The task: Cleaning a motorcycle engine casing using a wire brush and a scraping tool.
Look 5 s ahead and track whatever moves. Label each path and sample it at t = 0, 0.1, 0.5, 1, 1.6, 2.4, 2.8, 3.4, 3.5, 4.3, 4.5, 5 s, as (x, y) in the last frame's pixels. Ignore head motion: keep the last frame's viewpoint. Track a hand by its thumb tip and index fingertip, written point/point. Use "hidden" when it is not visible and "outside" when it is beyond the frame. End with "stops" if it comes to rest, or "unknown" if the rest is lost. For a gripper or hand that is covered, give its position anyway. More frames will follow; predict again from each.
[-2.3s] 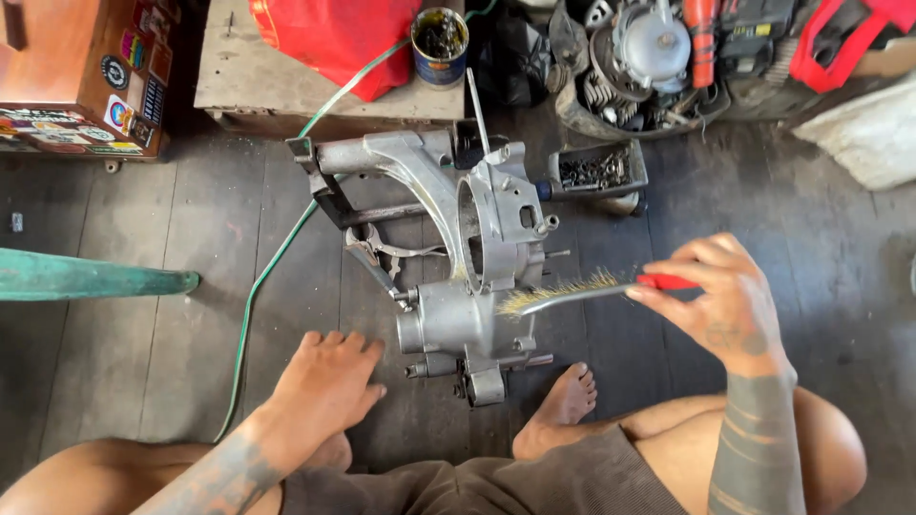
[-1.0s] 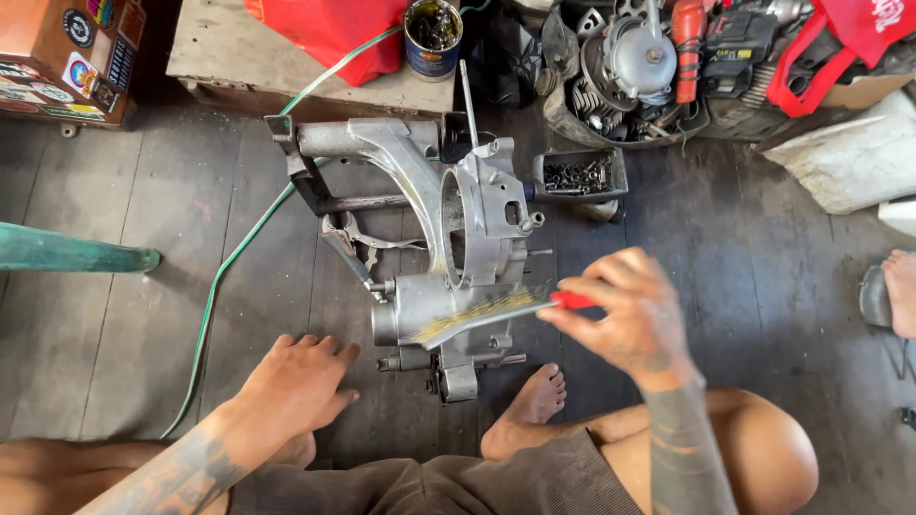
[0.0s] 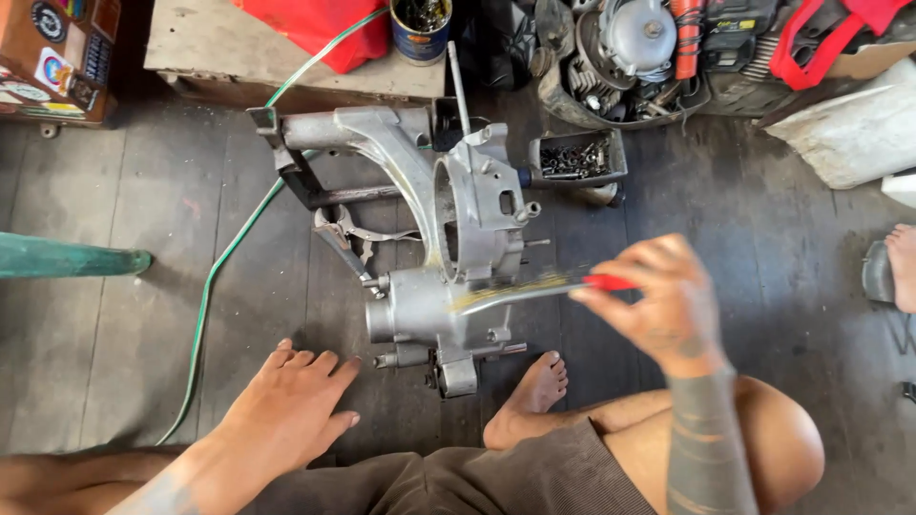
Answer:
wire brush with red handle: (544, 290) (514, 303) (526, 301) (571, 286) (553, 283) (580, 274) (558, 279) (538, 286) (568, 284) (499, 308) (532, 312) (558, 291)
left hand: (344, 412)/(344, 359) (344, 412)/(343, 363) (346, 400)/(343, 355) (347, 391)/(342, 349) (347, 396)/(343, 352) (350, 380)/(356, 328) (355, 366)/(364, 319) (357, 368)/(367, 321) (356, 366)/(363, 321) (345, 368)/(354, 322) (350, 389)/(353, 346) (357, 396)/(356, 328)
right hand: (581, 287)/(598, 273) (562, 294)/(581, 280) (566, 297)/(585, 283) (595, 294)/(611, 278) (594, 290)/(608, 275) (594, 287)/(610, 268) (584, 284)/(598, 269) (573, 296)/(587, 274) (590, 294)/(605, 275) (559, 305)/(577, 292) (570, 313)/(588, 303) (585, 298)/(599, 277)

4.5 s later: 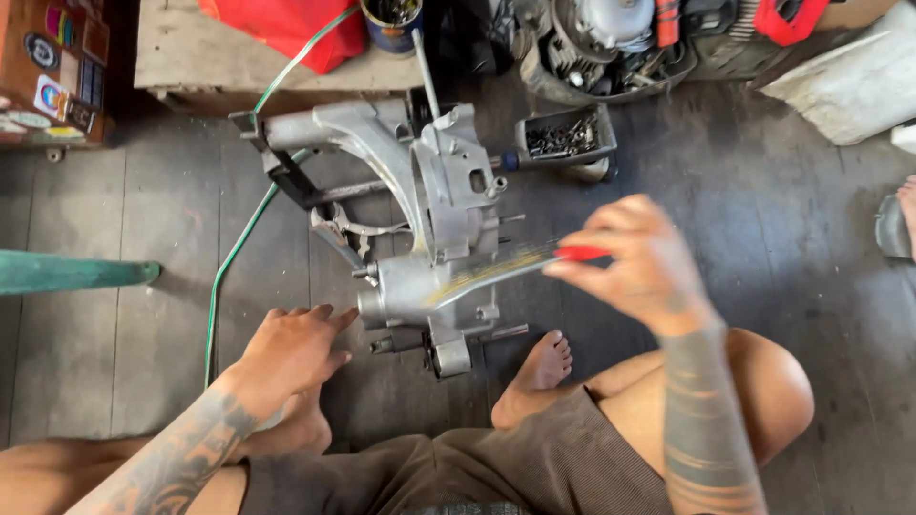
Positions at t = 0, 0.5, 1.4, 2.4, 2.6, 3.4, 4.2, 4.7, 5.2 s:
wire brush with red handle: (515, 272) (541, 251) (558, 233) (607, 216) (620, 201) (571, 206) (509, 254) (465, 288) (520, 240)
left hand: (347, 356)/(349, 316) (355, 364)/(351, 298) (366, 370)/(377, 315) (362, 368)/(369, 316) (362, 367)/(367, 316) (359, 370)/(366, 317) (357, 368)/(362, 323) (357, 367)/(375, 322) (351, 356)/(366, 315)
right hand: (553, 271)/(570, 261) (568, 256)/(582, 234) (609, 243)/(620, 217) (650, 222)/(666, 195) (655, 224)/(671, 197) (603, 224)/(616, 198) (543, 253)/(551, 227) (516, 270)/(524, 250) (552, 248)/(563, 222)

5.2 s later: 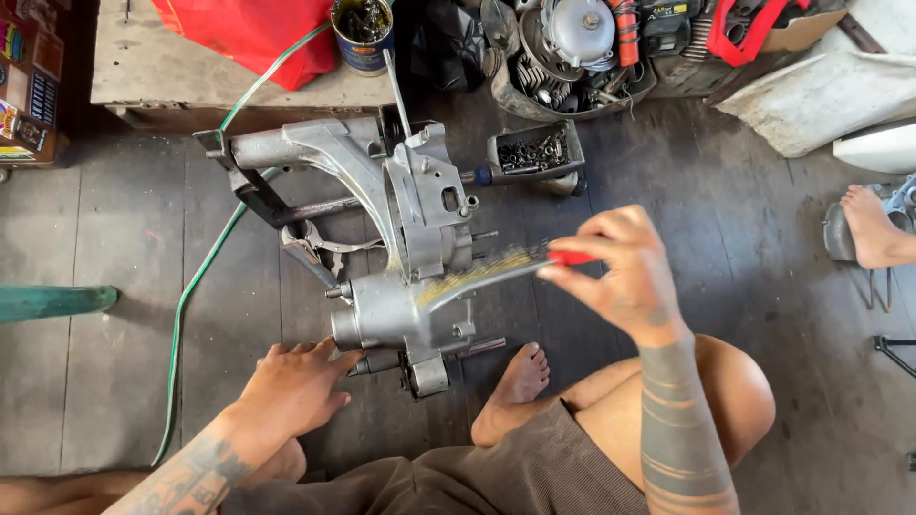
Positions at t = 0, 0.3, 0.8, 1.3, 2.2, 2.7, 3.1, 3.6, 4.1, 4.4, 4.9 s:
wire brush with red handle: (504, 273) (491, 282) (554, 272) (501, 252) (505, 267) (511, 268) (498, 290) (508, 241) (503, 281) (502, 293) (501, 292)
left hand: (336, 397)/(351, 353) (334, 386)/(354, 344) (345, 353)/(357, 295) (449, 244)/(428, 171) (446, 238)/(434, 180) (445, 240)/(436, 184) (446, 242)/(436, 187) (447, 241)/(435, 184) (445, 240)/(435, 183) stops
right hand: (535, 280)/(544, 255) (530, 287)/(540, 274) (572, 340)/(565, 326) (502, 330)/(519, 285) (499, 334)/(518, 293) (505, 337)/(524, 295) (499, 356)/(517, 316) (496, 316)/(522, 267) (496, 347)/(515, 306) (496, 357)/(515, 318) (499, 356)/(516, 315)

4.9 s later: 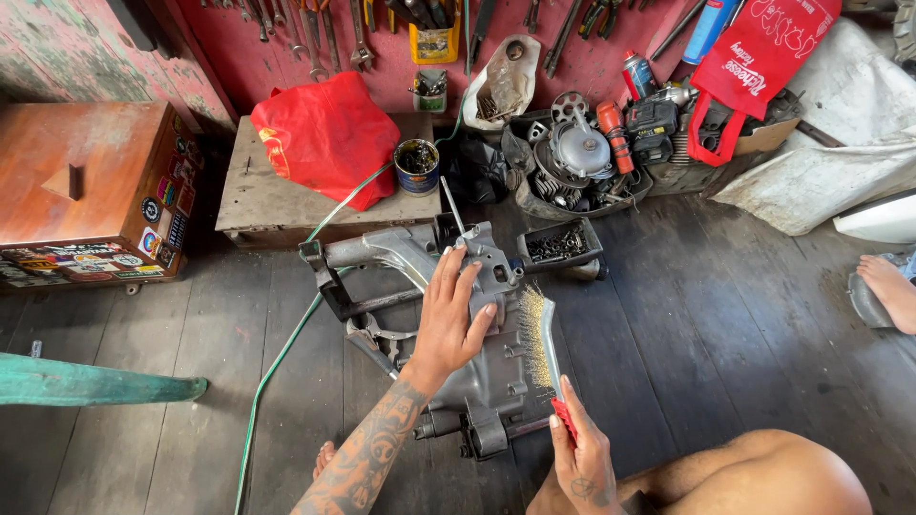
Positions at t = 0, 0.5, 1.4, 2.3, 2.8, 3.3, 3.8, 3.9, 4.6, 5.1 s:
wire brush with red handle: (548, 360) (552, 365) (539, 355) (547, 321) (558, 309) (556, 307) (542, 330) (539, 341) (550, 372) (547, 372)
right hand: (555, 423)/(565, 381) (561, 432)/(569, 389) (552, 418)/(560, 380) (559, 386)/(565, 342) (568, 375)/(577, 337) (564, 376)/(575, 337) (555, 394)/(556, 357) (555, 403)/(555, 363) (569, 432)/(567, 391) (567, 437)/(570, 401)

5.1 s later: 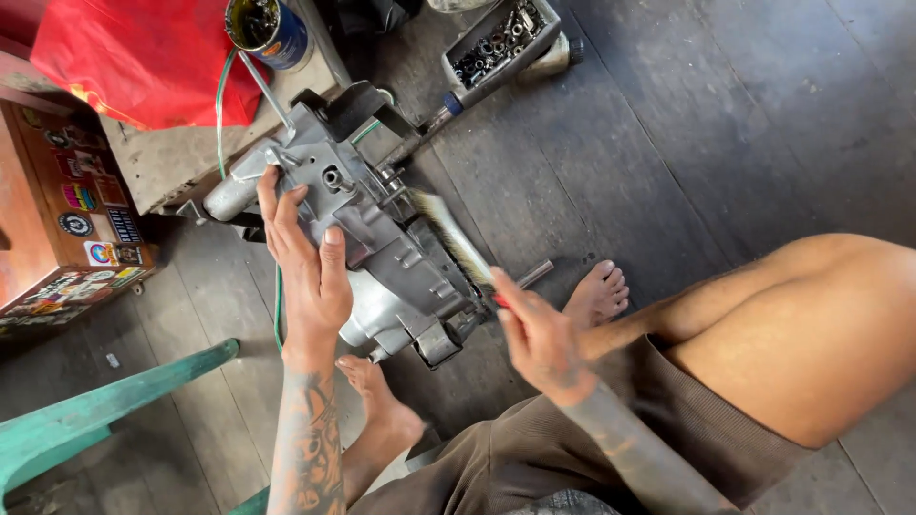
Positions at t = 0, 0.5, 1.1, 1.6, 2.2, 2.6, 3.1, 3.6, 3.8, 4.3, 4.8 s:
wire brush with red handle: (461, 250) (421, 148) (420, 187) (416, 182) (436, 212) (424, 190) (423, 196) (423, 193) (443, 225) stops
right hand: (506, 311)/(496, 273) (464, 213)/(451, 172) (463, 247)/(443, 203) (461, 242)/(440, 199) (479, 260)/(458, 224) (455, 217)/(448, 190) (463, 222)/(448, 203) (457, 218)/(445, 197) (475, 246)/(461, 222) stops

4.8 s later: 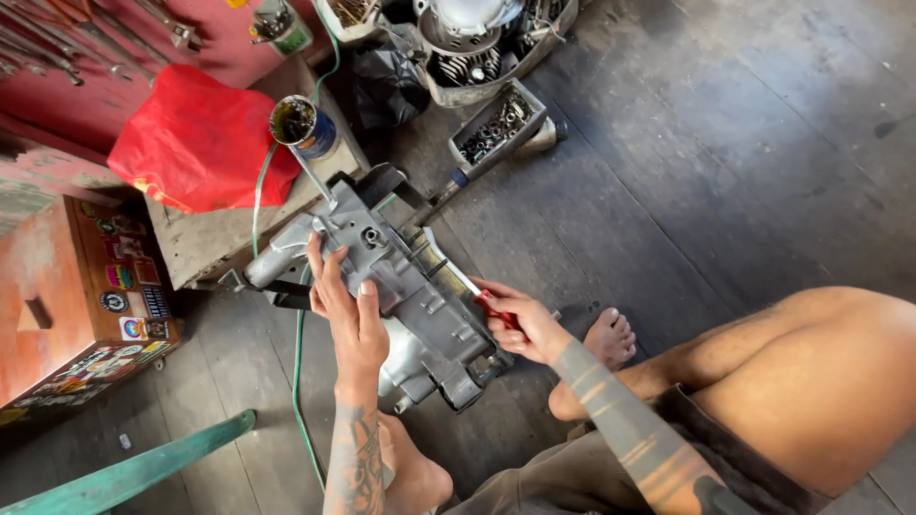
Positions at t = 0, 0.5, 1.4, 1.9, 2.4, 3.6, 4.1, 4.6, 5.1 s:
wire brush with red handle: (458, 273) (464, 285) (438, 253) (438, 260) (462, 267) (543, 338) (533, 322) (569, 323) (594, 363)
left hand: (368, 278)/(350, 247) (364, 284)/(346, 250) (354, 280)/(334, 249) (354, 280)/(339, 248) (356, 272)/(341, 239) (349, 271)/(337, 240) (342, 266)/(332, 234) (356, 264)/(337, 234) (294, 253)/(275, 235)
right hand: (489, 294)/(474, 273) (493, 305)/(478, 281) (466, 298)/(450, 267) (460, 301)/(451, 267) (487, 301)/(476, 273) (570, 388)/(554, 363) (555, 384)/(544, 340) (593, 391)/(578, 344) (614, 419)/(602, 367)

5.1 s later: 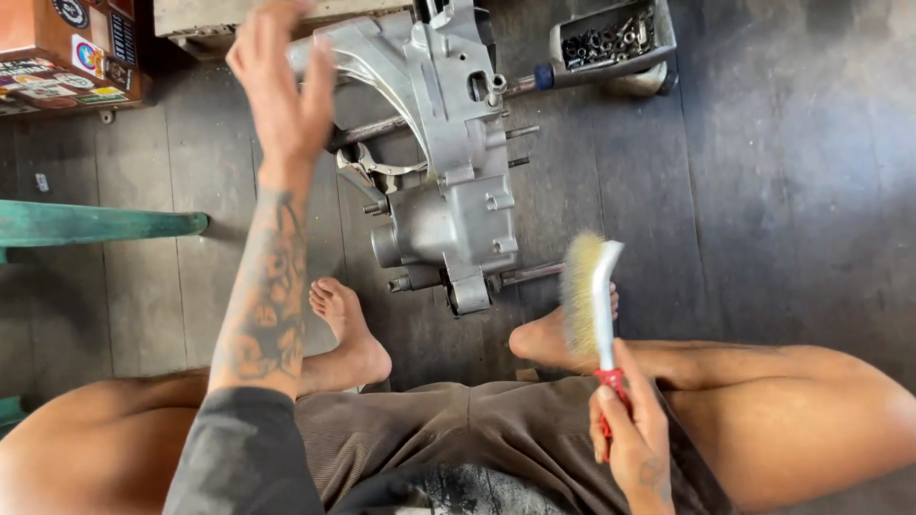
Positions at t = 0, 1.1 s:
wire brush with red handle: (601, 336) (451, 320)
left hand: (340, 56)/(324, 16) (261, 85)/(269, 96)
right hand: (598, 394)/(605, 342) (473, 314)/(478, 315)

